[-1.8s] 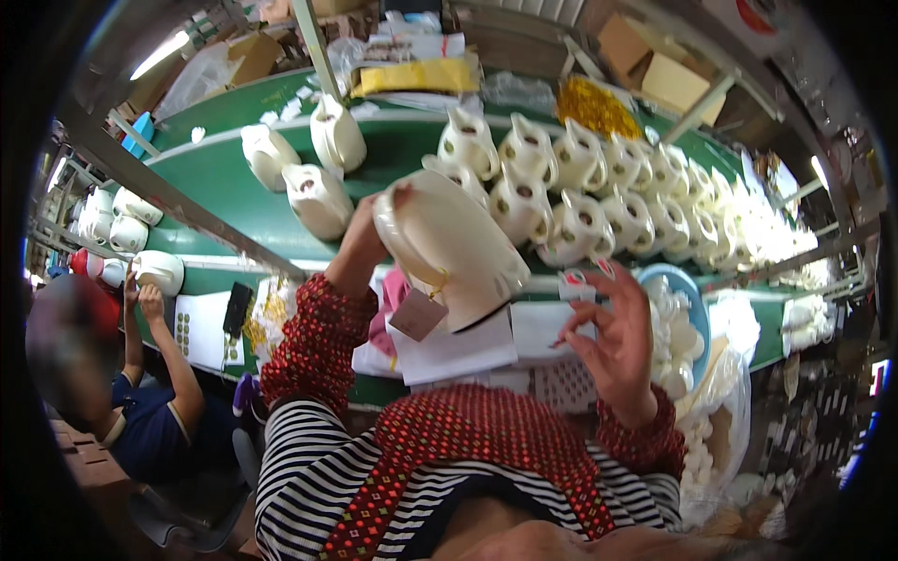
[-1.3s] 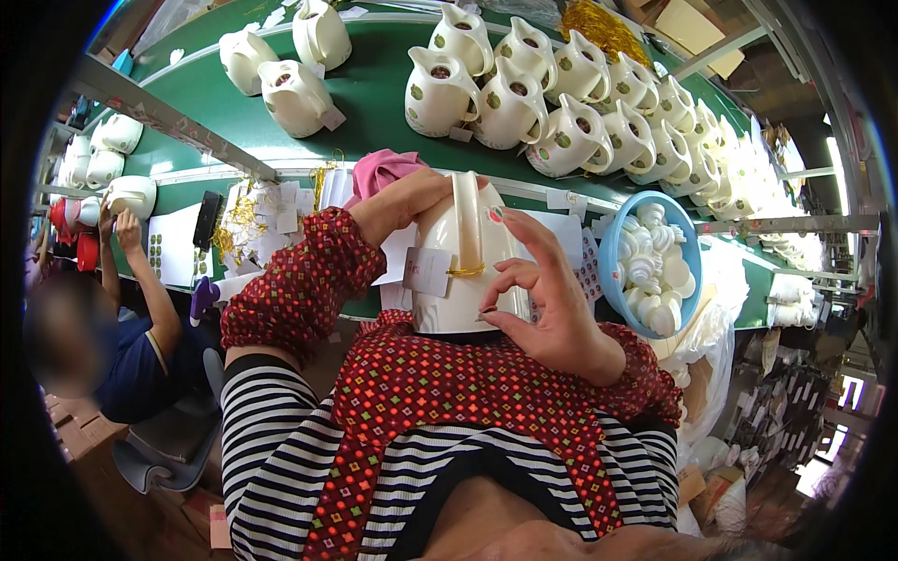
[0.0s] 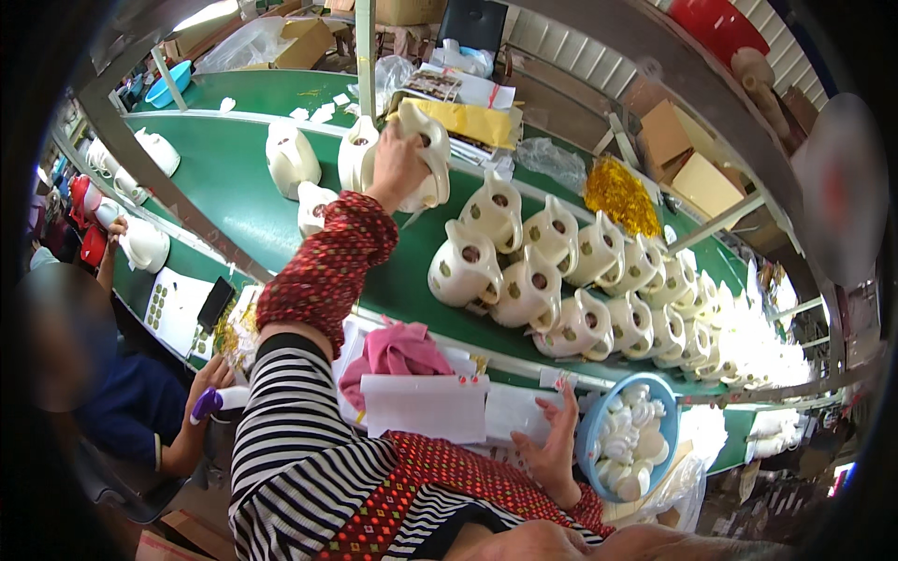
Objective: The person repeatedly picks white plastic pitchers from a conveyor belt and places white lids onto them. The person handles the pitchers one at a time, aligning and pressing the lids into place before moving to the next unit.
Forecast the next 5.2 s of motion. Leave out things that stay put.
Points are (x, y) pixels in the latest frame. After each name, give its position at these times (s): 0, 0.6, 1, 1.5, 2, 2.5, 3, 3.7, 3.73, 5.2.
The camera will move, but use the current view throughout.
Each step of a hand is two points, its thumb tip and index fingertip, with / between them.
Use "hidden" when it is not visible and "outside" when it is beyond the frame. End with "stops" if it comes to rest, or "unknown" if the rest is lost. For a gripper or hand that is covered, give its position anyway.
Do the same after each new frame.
white plastic pitcher: (418, 158) (444, 193) stops
white plastic pitcher: (317, 210) (317, 210) (335, 223) (338, 232) (440, 404) (456, 443) (452, 445) (404, 243) (409, 243) (416, 248)
white plastic pitcher: (359, 154) (359, 154) (359, 154) (359, 154) (359, 154) (359, 154) (359, 154) (359, 154) (359, 154) (442, 408)
left hand: (435, 164)/(423, 144) (375, 215)/(379, 168) (340, 226)/(342, 183) (324, 195)/(318, 183) (450, 326)/(466, 336) (494, 378)/(479, 395) (482, 373)/(477, 380) (417, 248)/(419, 220) (419, 251)/(424, 224) (413, 334)/(426, 340)
right hand: (509, 435)/(565, 385) (514, 414)/(560, 372) (541, 414)/(578, 374) (569, 430)/(607, 392) (509, 492)/(552, 429) (469, 512)/(488, 462) (440, 509)/(513, 431) (489, 441)/(545, 382) (493, 439)/(549, 382) (498, 507)/(501, 501)

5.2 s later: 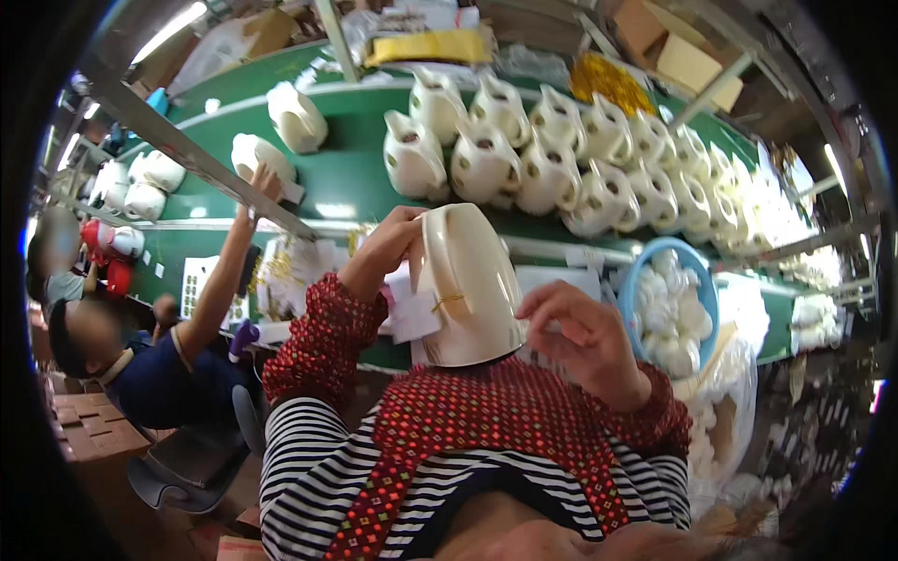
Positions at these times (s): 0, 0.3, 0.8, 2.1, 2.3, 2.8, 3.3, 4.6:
white plastic pitcher: (466, 285) (484, 321) (488, 324) (362, 105) (370, 116) (380, 110) stops
sheet of red stickers: (448, 295) (448, 295) (448, 295) (448, 295) (448, 295) (459, 296) (473, 321) (442, 282)
left hand: (424, 217)/(439, 225) (480, 253)/(490, 264) (488, 258)/(495, 268) (368, 102)/(358, 90) (376, 118)/(368, 98) (465, 254)/(461, 225) (476, 304)/(471, 293) (274, 164)/(252, 157)
right hand: (530, 346)/(531, 335) (521, 378)/(521, 367) (508, 387)/(511, 370) (528, 289)/(530, 276) (512, 267)/(519, 248) (484, 268)/(486, 247) (504, 288)/(501, 273) (544, 283)/(563, 236)

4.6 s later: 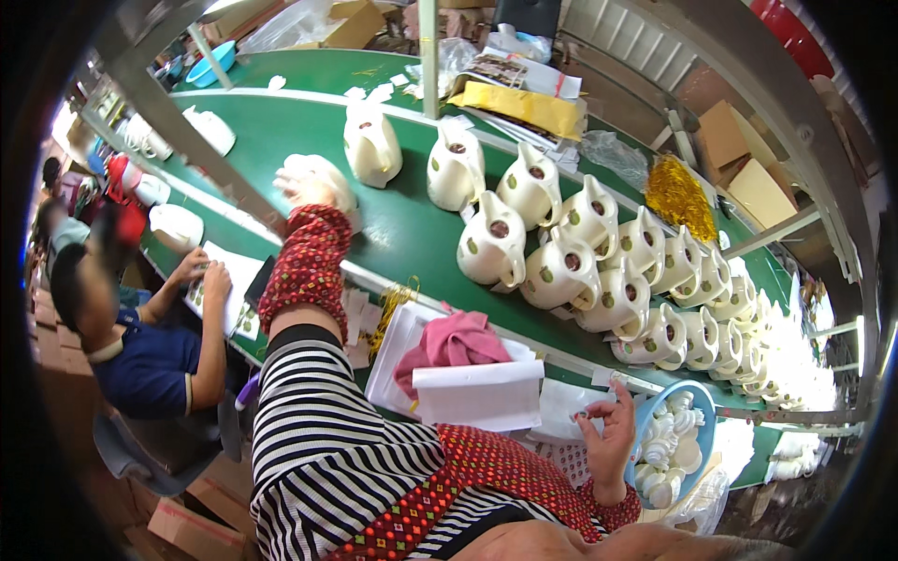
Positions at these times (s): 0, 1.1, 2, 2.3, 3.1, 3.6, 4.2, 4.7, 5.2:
white plastic pitcher: (372, 144) (372, 144) (372, 144) (372, 144) (372, 144) (377, 151) (398, 205) (515, 441) (510, 443)
white plastic pitcher: (320, 192) (508, 422) (521, 437) (519, 426) (462, 243) stops
left hand: (325, 185)/(303, 168) (513, 356)/(521, 364) (537, 377)/(546, 385) (507, 350)/(513, 352) (424, 210)/(419, 174) (379, 158)/(369, 138) (380, 171)/(376, 169) (541, 371)/(536, 381) (542, 375)/(532, 384)
right hand: (577, 422)/(610, 385) (545, 485)/(575, 429) (520, 487)/(577, 431) (503, 494)/(582, 413) (556, 421)/(587, 378) (572, 410)/(574, 401) (585, 431)/(592, 421) (527, 502)/(531, 491) (503, 501)/(515, 490)

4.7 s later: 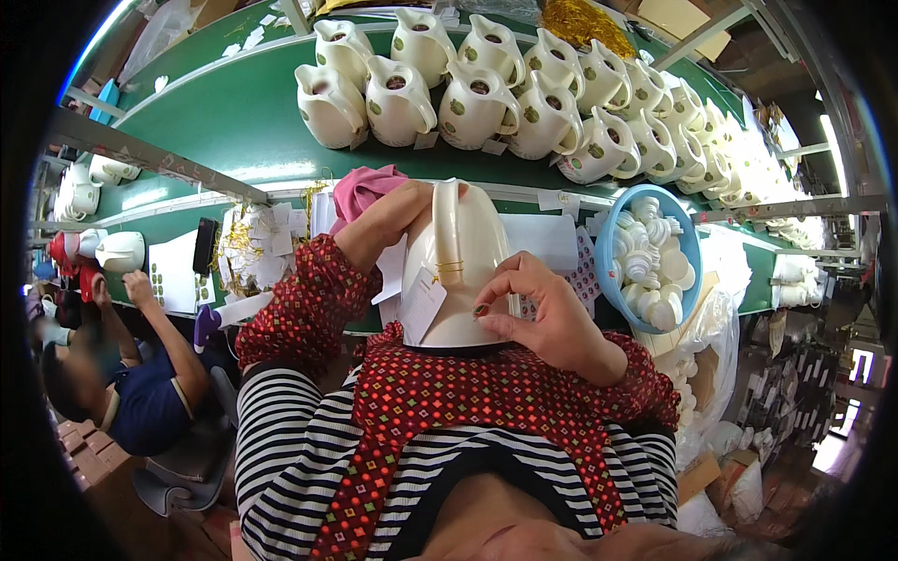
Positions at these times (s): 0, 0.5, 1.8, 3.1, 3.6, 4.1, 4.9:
white plastic pitcher: (455, 264) (451, 266) (265, 120) (308, 152) (308, 152) hidden hidden
sheet of red stickers: (406, 234) (406, 234) (406, 234) (537, 186) (528, 229) hidden hidden
blue basin of white lids: (647, 259) (647, 259) (647, 259) (647, 259) (652, 255) (637, 239) (679, 403)
left hand: (458, 182)/(464, 202) (460, 185)/(462, 207) (255, 117)/(244, 102) (516, 226)/(543, 201) (588, 258)/(579, 245) (603, 236)/(600, 234) (628, 435)/(620, 410)
right hand: (484, 324)/(483, 307) (460, 333)/(467, 315) (499, 278)/(509, 257) (636, 534)/(657, 484) outside outside outside

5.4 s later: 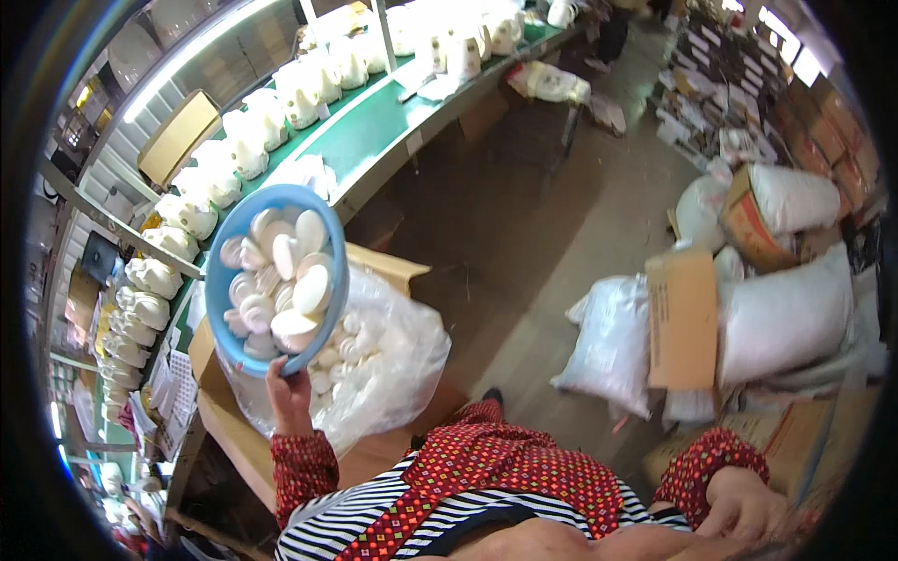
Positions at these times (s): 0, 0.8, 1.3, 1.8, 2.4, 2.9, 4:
blue basin of white lids: (276, 280) (339, 152) (331, 119) (328, 128) stops
white round lid: hidden hidden hidden (335, 107) (394, 33) (364, 42) (365, 42)
white round lid: hidden hidden hidden (360, 119) (360, 120) (361, 115) (360, 50)
left hand: (276, 363)/(276, 361) (350, 187)/(350, 187) (338, 167)/(337, 173) (373, 120)/(352, 119) (374, 117)/(354, 122) (373, 114)/(351, 114) (370, 47)/(352, 49)

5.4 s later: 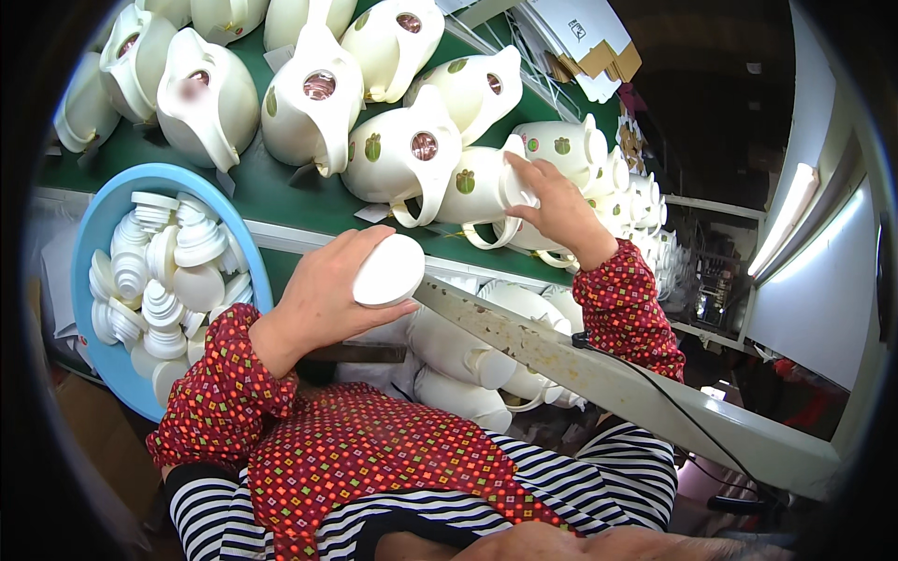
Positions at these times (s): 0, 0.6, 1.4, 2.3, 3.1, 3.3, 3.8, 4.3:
white round lid: hidden hidden (529, 95) (512, 85) stops
white round lid: (389, 271) (382, 263) (454, 174) (491, 207) stops
left hand: (403, 306)/(390, 231) (405, 295)/(387, 226) (481, 189)/(467, 118) (518, 176)/(485, 149) (522, 178)/(487, 154) stops
right hand: (506, 207)/(514, 154) (498, 202)/(515, 162) (510, 119)/(532, 81) (503, 105)/(508, 55) (505, 100)/(515, 53) (508, 87)/(534, 59) (514, 108)/(520, 69) (496, 70)/(528, 90)

